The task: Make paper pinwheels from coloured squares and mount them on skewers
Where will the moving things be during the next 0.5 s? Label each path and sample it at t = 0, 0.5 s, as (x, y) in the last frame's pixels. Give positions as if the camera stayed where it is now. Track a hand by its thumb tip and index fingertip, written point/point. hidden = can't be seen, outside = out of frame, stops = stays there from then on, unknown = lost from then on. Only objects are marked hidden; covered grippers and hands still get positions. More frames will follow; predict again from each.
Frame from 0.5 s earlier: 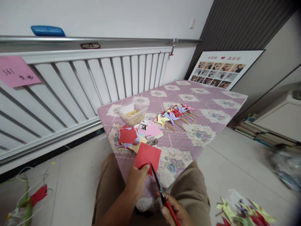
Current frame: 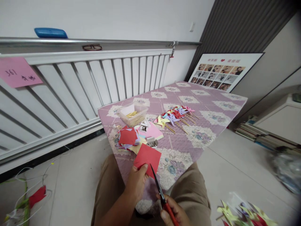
red-handled scissors: (172, 197) (181, 194)
left hand: (149, 164)/(148, 162) (140, 159)/(139, 160)

